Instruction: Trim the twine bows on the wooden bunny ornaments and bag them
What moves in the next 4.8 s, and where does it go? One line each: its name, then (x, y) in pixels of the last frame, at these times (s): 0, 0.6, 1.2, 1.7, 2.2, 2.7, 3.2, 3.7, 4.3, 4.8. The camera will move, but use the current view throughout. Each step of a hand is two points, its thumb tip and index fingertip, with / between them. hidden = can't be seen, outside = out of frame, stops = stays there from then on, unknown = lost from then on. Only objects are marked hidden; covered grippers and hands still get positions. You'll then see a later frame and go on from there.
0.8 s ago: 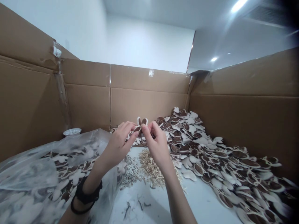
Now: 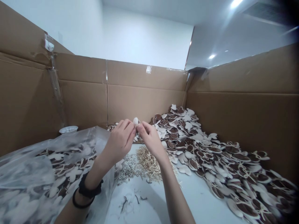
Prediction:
brown and white bunny ornament: (136, 124) (136, 123) (136, 130) (132, 156) (104, 134) (121, 119) (132, 122) stops
dark metal thread snips: hidden (144, 129) (148, 134) (157, 148) (165, 134) (168, 128) hidden hidden hidden (145, 129)
cream twine bow: hidden hidden hidden (135, 154) (152, 136) (158, 128) (157, 142) (154, 125) hidden hidden
small white label: hidden hidden hidden (124, 165) (120, 142) (117, 128) (133, 128) (137, 127) hidden hidden
left hand: (135, 129)/(137, 136) (133, 127)/(134, 135) (134, 127)/(133, 139) (130, 139)/(138, 158) (111, 125)/(107, 151) (115, 112)/(125, 122) (128, 120)/(129, 122) (132, 122)/(132, 123) (135, 123)/(135, 125) (133, 121)/(134, 124)
right hand: (137, 123)/(142, 134) (138, 122)/(139, 133) (137, 124)/(141, 140) (143, 144)/(149, 163) (164, 140)/(167, 166) (157, 129)/(159, 133) (159, 142)/(161, 143) (156, 128)/(155, 129) (134, 131)/(144, 136) (135, 125)/(141, 134)

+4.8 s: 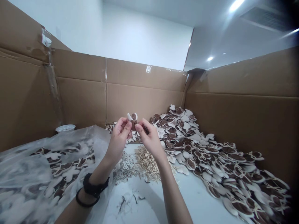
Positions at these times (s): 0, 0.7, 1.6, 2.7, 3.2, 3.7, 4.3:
brown and white bunny ornament: (133, 122) (90, 112) (111, 126) hidden (106, 123) (126, 130) (122, 128)
dark metal thread snips: (145, 129) (155, 134) hidden hidden hidden hidden (130, 136)
left hand: (133, 121)/(134, 124) (100, 117)/(94, 113) (120, 133)/(112, 115) unknown
right hand: (135, 125)/(140, 133) (167, 118)/(167, 132) unknown

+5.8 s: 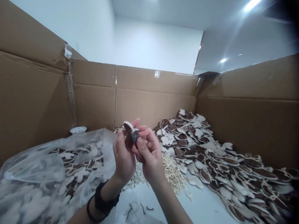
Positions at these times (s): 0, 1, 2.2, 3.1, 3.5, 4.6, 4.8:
brown and white bunny ornament: (128, 133) (138, 131) (151, 145) (149, 148) (154, 144) (155, 139) (155, 139)
dark metal thread snips: (135, 137) (143, 134) (177, 150) (175, 151) (179, 147) (177, 140) (177, 139)
left hand: (121, 128)/(136, 120) (133, 126)/(144, 117) (144, 142)/(150, 146) (137, 146)/(147, 155) (144, 152)/(150, 146) (158, 150)/(156, 154) (157, 151)/(154, 158)
right hand: (138, 137)/(139, 140) (145, 131)/(149, 128) (162, 145)/(161, 149) (163, 144)/(158, 150) (167, 141)/(164, 146) (162, 135)/(163, 139) (163, 134)/(163, 137)

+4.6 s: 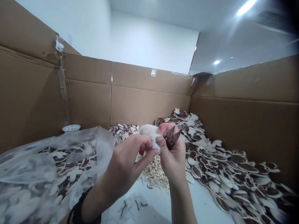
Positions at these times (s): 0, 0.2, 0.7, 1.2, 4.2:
brown and white bunny ornament: (149, 137) (150, 137) (149, 135) (141, 157) hidden
dark metal thread snips: (171, 138) (171, 137) (168, 144) hidden hidden
left hand: (153, 148)/(150, 152) (151, 149)/(148, 156) (143, 142)/(145, 148) (135, 136)/(137, 147) (113, 132)/(122, 131)
right hand: (157, 133)/(158, 137) (158, 132)/(158, 135) (156, 134)/(155, 135) (143, 142)/(144, 136) unknown

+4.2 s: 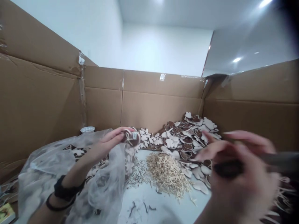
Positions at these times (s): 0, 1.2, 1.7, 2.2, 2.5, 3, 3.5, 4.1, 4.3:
brown and white bunny ornament: hidden hidden hidden (150, 147) (158, 152) (145, 138) (145, 138) (144, 140) (150, 132)
dark metal thread snips: hidden (233, 158) (223, 160) (214, 163) (181, 151) (154, 141) (156, 137) (156, 140) (162, 138)
cream twine bow: hidden hidden hidden (148, 144) (158, 149) (146, 137) (145, 136) hidden hidden
left hand: (125, 134)/(132, 133) (104, 150)/(107, 136) (103, 165)/(98, 165) (145, 137)/(143, 143) (158, 139)/(154, 146) (144, 126)/(144, 135) (145, 127)/(144, 136) (144, 127)/(143, 137) (153, 135)/(148, 138)

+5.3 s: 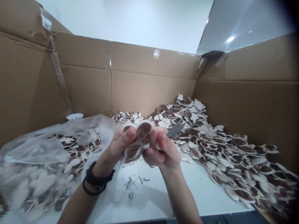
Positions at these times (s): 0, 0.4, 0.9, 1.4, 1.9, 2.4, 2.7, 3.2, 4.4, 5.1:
brown and white bunny ornament: (136, 143) (136, 118) (145, 113) (142, 121) (132, 118) (132, 117) (133, 118) (136, 120) (133, 119) (133, 120)
dark metal thread snips: (173, 131) (164, 116) (178, 114) (162, 117) (141, 121) (140, 121) (142, 121) (141, 118) (145, 121) (149, 120)
cream twine bow: (139, 148) (155, 125) (163, 113) (161, 114) hidden hidden hidden hidden hidden hidden
left hand: (134, 124)/(134, 150) (131, 107)/(130, 124) (144, 111)/(155, 113) (145, 117)/(158, 122) (131, 105)/(146, 105) (130, 104)/(145, 104) (131, 105)/(147, 105) (132, 110)/(150, 110) (127, 113)/(143, 105) (126, 112)/(142, 104)
right hand: (162, 131)/(162, 150) (160, 109)/(159, 125) (167, 111)/(169, 117) (159, 118)/(160, 116) (144, 122)/(147, 128) (143, 124)/(145, 128) (145, 123)/(146, 128) (144, 122)/(142, 125) (147, 116)/(148, 116) (154, 113)/(150, 105)

